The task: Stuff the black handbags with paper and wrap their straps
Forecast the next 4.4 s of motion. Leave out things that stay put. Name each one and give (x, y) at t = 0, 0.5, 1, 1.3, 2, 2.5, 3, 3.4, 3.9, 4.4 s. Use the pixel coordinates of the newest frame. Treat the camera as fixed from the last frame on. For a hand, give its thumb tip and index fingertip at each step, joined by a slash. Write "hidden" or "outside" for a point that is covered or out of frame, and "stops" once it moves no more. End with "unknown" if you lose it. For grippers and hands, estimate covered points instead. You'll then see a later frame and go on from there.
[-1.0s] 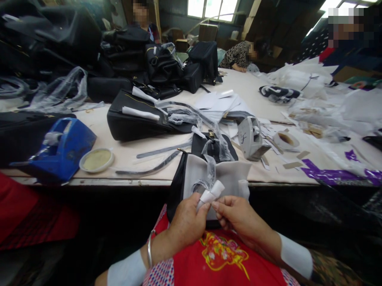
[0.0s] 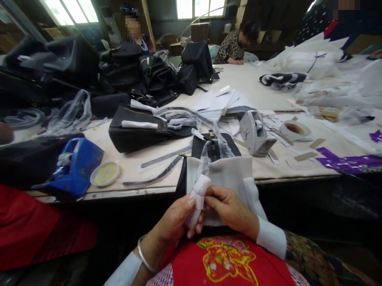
black handbag with white foam sheet: (217, 176) (217, 176) (217, 176) (217, 176) (217, 176) (217, 176) (217, 176) (219, 186) (217, 192) (202, 171)
coiled strap with white foam wrap: (198, 199) (196, 193) (203, 192) (202, 195) (202, 189) (203, 188) (202, 191) (203, 196) (195, 191) (175, 171)
left hand: (196, 198)/(204, 206) (206, 208)/(196, 189) (206, 196)/(205, 194) (203, 192)/(202, 199) (209, 195)/(201, 187) (208, 195)/(207, 191) (205, 197)/(202, 199) (197, 197)/(184, 191) (192, 191)/(182, 184) (170, 167)/(162, 165)
right hand: (204, 199)/(200, 203) (206, 202)/(199, 205) (212, 197)/(209, 200) (208, 201)/(210, 202) (198, 182)/(203, 177) (197, 184)/(204, 187) (198, 177)/(201, 176) (264, 183)/(262, 190) (252, 195)/(240, 197) (227, 158)/(235, 168)

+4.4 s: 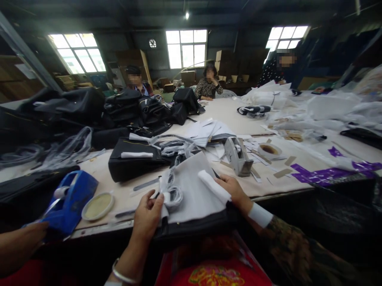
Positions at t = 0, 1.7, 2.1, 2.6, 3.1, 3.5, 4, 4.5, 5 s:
black handbag with white foam sheet: (191, 193) (187, 185) (178, 215) stops
coiled strap with white foam wrap: (169, 196) (175, 203) (179, 210) stops
long black strap in plastic sleeve: hidden (192, 157) (192, 152) (193, 151) (193, 149) (192, 117) (184, 147) (175, 173) (181, 184)
left hand: (164, 192)/(157, 191) (190, 227)/(189, 219) (182, 175)/(184, 171) (196, 171)/(196, 172) (195, 172)/(198, 173) (194, 174)/(198, 173) (174, 137)/(185, 143) (175, 156)/(178, 167) (184, 156)/(188, 165)
right hand: (214, 179)/(221, 188) (186, 150)/(186, 150) (186, 148)/(188, 148) (188, 150)/(190, 149) (186, 124)/(185, 130) (166, 23)/(165, 28) (184, 120)/(173, 122) (188, 134)/(172, 125) (178, 155)/(169, 153)

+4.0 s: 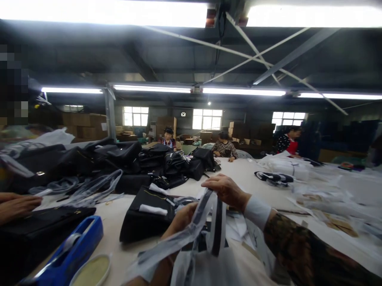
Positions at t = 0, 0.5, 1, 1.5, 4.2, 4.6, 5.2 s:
long black strap in plastic sleeve: (206, 214) (196, 248) (198, 270) (198, 266) (123, 176) (145, 171) (189, 236)
left hand: (200, 203)/(208, 210) (203, 228)/(203, 242) (209, 229)/(213, 242) (208, 258)/(213, 266) unknown
right hand: (210, 187)/(200, 187) (212, 202)/(200, 191) (203, 225)/(193, 219) (206, 224)/(197, 220) (212, 224)/(210, 226) (214, 229)/(208, 220) (195, 212)/(185, 210)

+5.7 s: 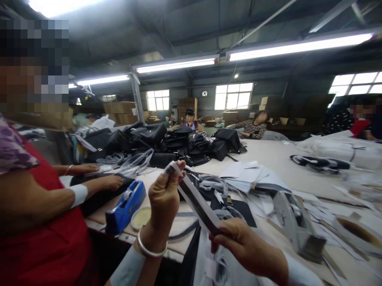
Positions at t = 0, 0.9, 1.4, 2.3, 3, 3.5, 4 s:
long black strap in plastic sleeve: (196, 200) (223, 198) (212, 197) (235, 216) (235, 214) (227, 207) (224, 212)
left hand: (180, 172)/(178, 165) (235, 228)/(234, 233) (223, 217)/(223, 224) (236, 237)/(225, 251) (238, 242)/(237, 256) (234, 232)/(238, 232) (233, 229)/(230, 240)
right hand: (213, 240)/(214, 254) (225, 218)/(234, 230) (237, 214)/(233, 231) (238, 242)/(240, 253) (237, 237)/(248, 251) (237, 235)/(240, 247) (235, 238)/(243, 253)

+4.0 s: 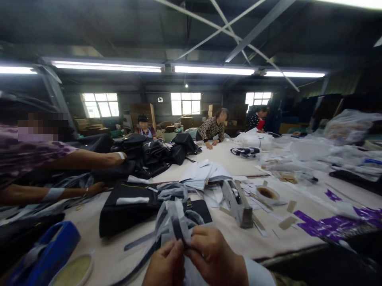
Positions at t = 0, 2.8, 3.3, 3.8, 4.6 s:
black handbag with gold zipper: (134, 208) (139, 169) (213, 128) (208, 147) (208, 147)
long black strap in plastic sleeve: (177, 224) hidden hidden (195, 227) (190, 216)
left hand: (184, 241)/(186, 253) (160, 156)/(162, 155) (230, 133)/(227, 134) (204, 163)/(202, 163) (199, 225)/(200, 235)

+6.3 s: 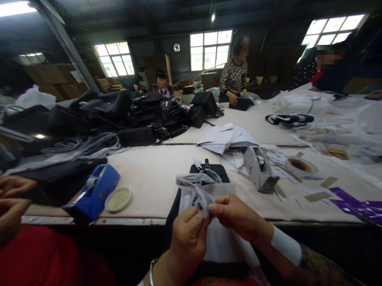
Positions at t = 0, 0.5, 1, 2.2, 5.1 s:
long black strap in plastic sleeve: (199, 197) (198, 198) (192, 195) (219, 199) hidden
left hand: (207, 219)/(213, 223) (199, 204)/(195, 218) (191, 206)/(193, 212) (222, 222)/(225, 221) unknown
right hand: (209, 206)/(213, 218) (205, 217)/(207, 226) (212, 203)/(211, 216) (223, 216)/(220, 220) unknown

